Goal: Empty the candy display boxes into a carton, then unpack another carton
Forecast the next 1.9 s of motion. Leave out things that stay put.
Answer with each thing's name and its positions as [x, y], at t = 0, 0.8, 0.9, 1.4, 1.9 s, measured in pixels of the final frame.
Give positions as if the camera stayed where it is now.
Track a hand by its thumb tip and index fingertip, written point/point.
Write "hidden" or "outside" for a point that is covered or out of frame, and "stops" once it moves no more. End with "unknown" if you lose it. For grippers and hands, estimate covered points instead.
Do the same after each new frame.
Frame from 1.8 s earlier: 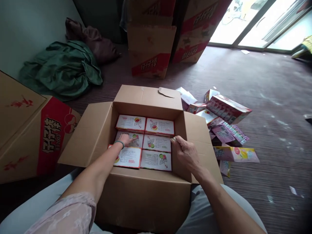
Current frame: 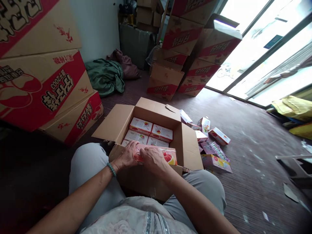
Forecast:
pink and white grapefruit candy box: [156, 156] [158, 149] [160, 144] [209, 123] [212, 117]
small cutting blade: hidden [188, 151] [205, 149] [192, 131] [191, 133]
left hand: [143, 160]/[140, 145] [138, 154]/[140, 140] [146, 148]/[142, 136] [181, 119]/[176, 121] [159, 135]/[160, 127]
right hand: [145, 157]/[144, 157] [192, 152]/[190, 157] [204, 150]/[200, 153] [193, 132]/[190, 136] [192, 134]/[190, 139]

